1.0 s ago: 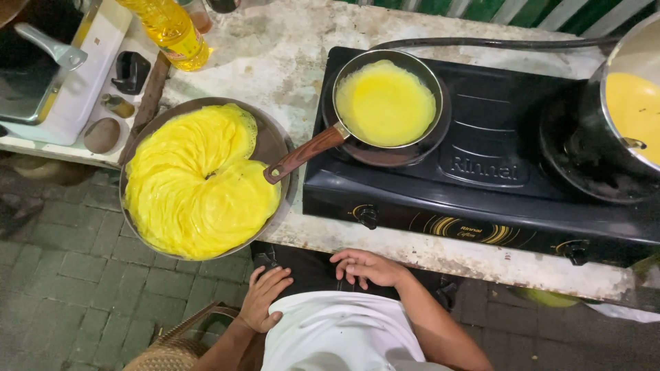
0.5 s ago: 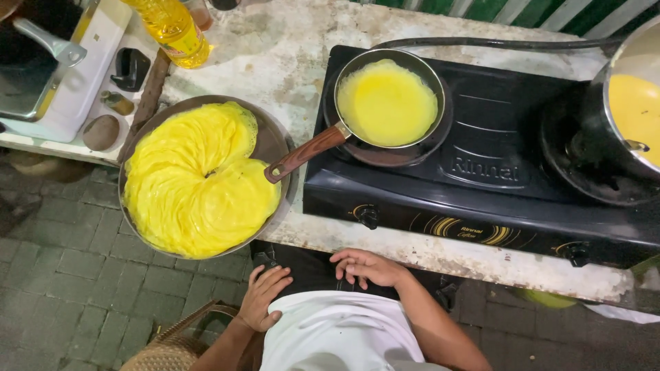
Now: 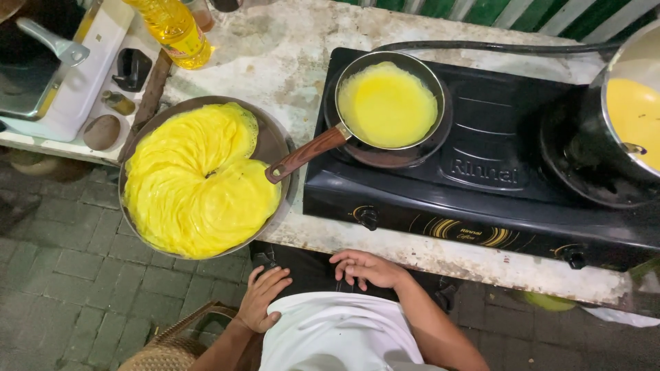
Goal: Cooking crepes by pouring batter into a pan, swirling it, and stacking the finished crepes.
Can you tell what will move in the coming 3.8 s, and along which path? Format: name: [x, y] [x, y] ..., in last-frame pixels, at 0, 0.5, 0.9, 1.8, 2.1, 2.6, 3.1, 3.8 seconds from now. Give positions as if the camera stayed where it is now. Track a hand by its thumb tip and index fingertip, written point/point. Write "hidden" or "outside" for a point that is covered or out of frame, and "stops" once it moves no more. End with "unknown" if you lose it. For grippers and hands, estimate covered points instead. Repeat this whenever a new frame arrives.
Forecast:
small frying pan with wooden handle: [388, 101] [388, 101] [388, 101] [388, 101] [388, 101] [388, 101] [358, 90] [271, 154]
left hand: [278, 313]/[292, 280] [279, 314]/[292, 280] [278, 314]/[292, 280] [277, 314]/[291, 280] [279, 314]/[291, 280] [279, 319]/[291, 280] [275, 320]/[289, 282] [218, 247]/[209, 240]
right hand: [345, 269]/[330, 261] [346, 269]/[331, 261] [346, 269]/[330, 262] [345, 269]/[330, 262] [349, 272]/[326, 268] [322, 152]/[298, 148] [347, 216]/[341, 211] [324, 241]/[320, 243]

